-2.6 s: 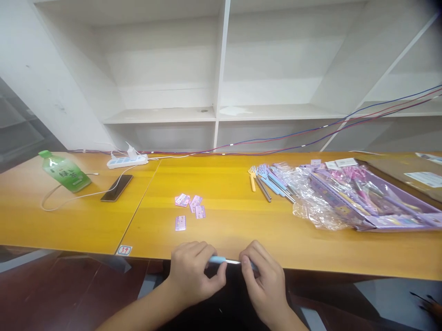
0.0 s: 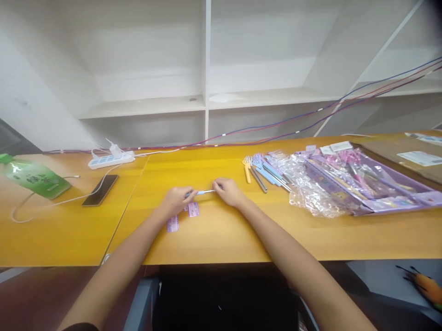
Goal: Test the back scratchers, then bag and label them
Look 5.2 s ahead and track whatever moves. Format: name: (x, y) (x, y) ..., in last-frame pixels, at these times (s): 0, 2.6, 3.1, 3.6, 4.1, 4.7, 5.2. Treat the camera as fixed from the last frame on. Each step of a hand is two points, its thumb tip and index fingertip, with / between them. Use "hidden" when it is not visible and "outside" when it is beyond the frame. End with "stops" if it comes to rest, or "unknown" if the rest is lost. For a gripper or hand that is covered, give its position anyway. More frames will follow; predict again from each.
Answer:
light blue telescopic back scratcher: (205, 192) (213, 183) (201, 179) (205, 181) (221, 177) (214, 185) (217, 183)
clear plastic bag: hidden hidden (216, 189) (210, 177) (204, 183) (193, 185) (191, 186)
left hand: (195, 190)/(190, 197) (202, 191)/(202, 194) (206, 195)/(209, 197) (208, 196)/(209, 199) (204, 189)/(204, 193) (192, 179)/(190, 181) (206, 200)/(202, 182)
right hand: (214, 181)/(220, 189) (394, 153)/(377, 145) (218, 173)/(221, 175) (209, 183)/(206, 180) (224, 172)/(221, 177) (202, 191)/(205, 189) (205, 189)/(211, 190)

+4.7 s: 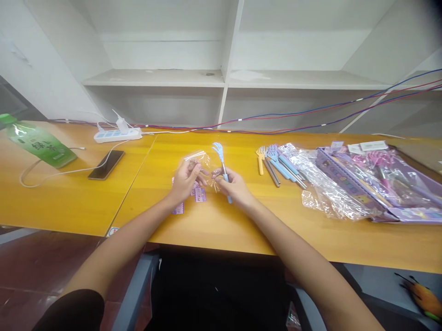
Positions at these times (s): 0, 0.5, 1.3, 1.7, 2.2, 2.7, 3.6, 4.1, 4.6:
light blue telescopic back scratcher: (224, 172) (229, 170) (227, 171) (237, 170) (234, 174) (234, 175) (224, 177) (220, 180) (215, 183)
clear plastic bag: (202, 170) (201, 171) (193, 174) (183, 170) (188, 170) (187, 170) (188, 166) (188, 165) (193, 169)
left hand: (203, 164)/(199, 166) (216, 187)/(212, 168) (213, 181)/(212, 168) (208, 173)/(203, 158) (212, 178)/(208, 161) (211, 177)/(207, 161) (214, 180)/(212, 167) (213, 181)/(208, 173) (216, 188)/(215, 186)
right hand: (211, 178)/(214, 175) (215, 175)/(221, 178) (218, 171)/(220, 174) (232, 168)/(244, 179) (230, 173)/(244, 183) (229, 175)/(242, 185) (222, 179)/(224, 189) (221, 184)/(215, 190) (215, 185)/(224, 194)

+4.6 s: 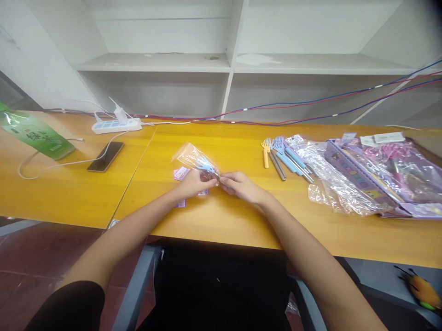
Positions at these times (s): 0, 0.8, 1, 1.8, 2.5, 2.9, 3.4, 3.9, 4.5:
light blue telescopic back scratcher: (218, 176) (204, 157) (198, 157) (188, 157) (195, 151) (198, 157) (203, 155) (202, 150) (210, 152)
clear plastic bag: (195, 161) (177, 150) (179, 152) (177, 152) (187, 141) (195, 155) (201, 152) (199, 146) (208, 143)
left hand: (219, 181)/(217, 179) (206, 159)/(201, 156) (210, 165)/(205, 158) (218, 177)/(218, 170) (218, 188)/(220, 179) (220, 188)/(220, 182) (217, 167)/(216, 176) (215, 167)/(212, 167) (215, 167)/(218, 173)
right hand: (218, 178)/(227, 188) (229, 165)/(224, 165) (223, 167)/(223, 163) (220, 174)/(214, 173) (213, 180)/(215, 179) (214, 178)/(210, 174) (218, 176)/(212, 176) (220, 181)/(217, 175) (218, 179)/(218, 179)

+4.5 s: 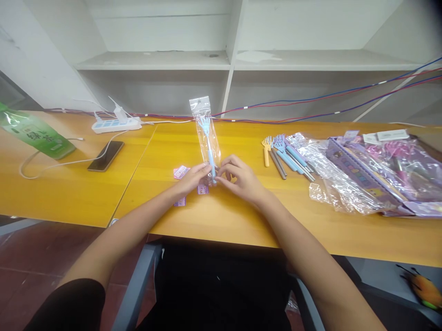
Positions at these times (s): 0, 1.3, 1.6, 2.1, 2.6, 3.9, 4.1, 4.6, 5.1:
light blue telescopic back scratcher: (209, 151) (208, 151) (210, 151) (211, 149) (214, 155) (217, 207) (217, 210) (217, 213) (214, 205)
clear plastic bag: (207, 142) (203, 136) (205, 134) (207, 134) (212, 145) (217, 203) (217, 204) (216, 202) (214, 198)
left hand: (214, 166)/(218, 172) (220, 184)/(221, 177) (218, 184)/(220, 176) (217, 179)/(217, 176) (218, 188)/(215, 185) (210, 163)/(211, 158) (209, 161)/(207, 161) (202, 158)/(206, 161) (210, 163)/(207, 148)
right hand: (217, 178)/(218, 178) (216, 178)/(218, 172) (216, 178)/(219, 170) (220, 174)/(225, 173) (218, 182)/(223, 179) (211, 195)/(214, 195) (210, 197)/(213, 197) (209, 201)/(210, 199) (212, 184)/(207, 179)

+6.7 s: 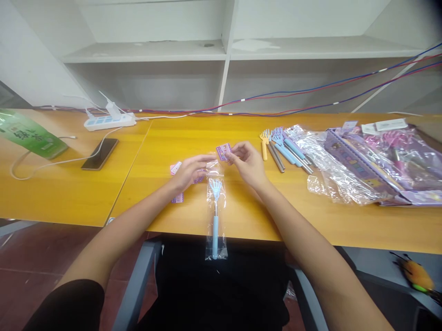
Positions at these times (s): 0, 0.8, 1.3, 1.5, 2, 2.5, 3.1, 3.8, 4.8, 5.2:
small purple label card: (224, 152) (222, 153) (217, 160) (216, 161) (215, 166) (214, 166) (214, 169) (216, 169) (215, 166) (215, 164)
left hand: (208, 165)/(216, 159) (207, 164)/(215, 158) (207, 164)/(215, 158) (207, 164)/(216, 157) (208, 165)/(217, 158) (208, 165)/(216, 155) (209, 167)/(216, 156) (214, 171)/(215, 153) stops
right hand: (225, 153)/(234, 152) (225, 153)/(230, 153) (223, 158)/(223, 157) (223, 159)/(221, 158) (224, 161)/(217, 161) (227, 162)/(218, 164) (225, 164)/(217, 166) (219, 163)/(217, 159) (220, 165)/(218, 166) (221, 165)/(222, 170)

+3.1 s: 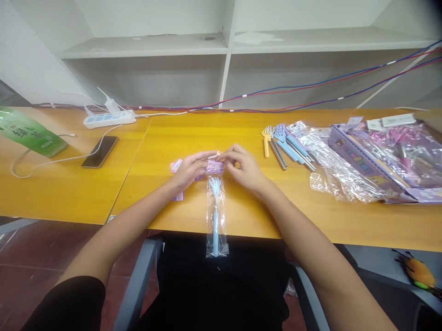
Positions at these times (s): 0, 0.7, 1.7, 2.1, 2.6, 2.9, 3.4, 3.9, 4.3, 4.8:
light blue telescopic back scratcher: (216, 214) (214, 215) (212, 211) (211, 210) (210, 212) (210, 214) (211, 214) (213, 212) (213, 211) (216, 197)
clear plastic bag: (217, 206) (215, 208) (212, 206) (212, 205) (211, 207) (211, 208) (211, 208) (213, 206) (213, 205) (215, 190)
small purple label card: (215, 166) (217, 166) (215, 163) (215, 162) (215, 163) (213, 164) (214, 164) (215, 164) (215, 164) (205, 153)
left hand: (210, 164)/(217, 153) (215, 169)/(216, 151) (216, 166)/(216, 161) (216, 166)/(216, 161) (215, 165)/(208, 167) (215, 166)/(201, 164) (215, 167)/(202, 162) (211, 167)/(201, 161) (208, 168)/(206, 164) (199, 158)/(203, 150)
right hand: (226, 161)/(217, 163) (220, 161)/(218, 157) (221, 163)/(218, 163) (222, 162)/(223, 168) (216, 163)/(223, 168) (214, 166)/(221, 175) (214, 167)/(225, 174) (220, 168)/(227, 172) (219, 170)/(227, 172) (217, 177)/(232, 188)

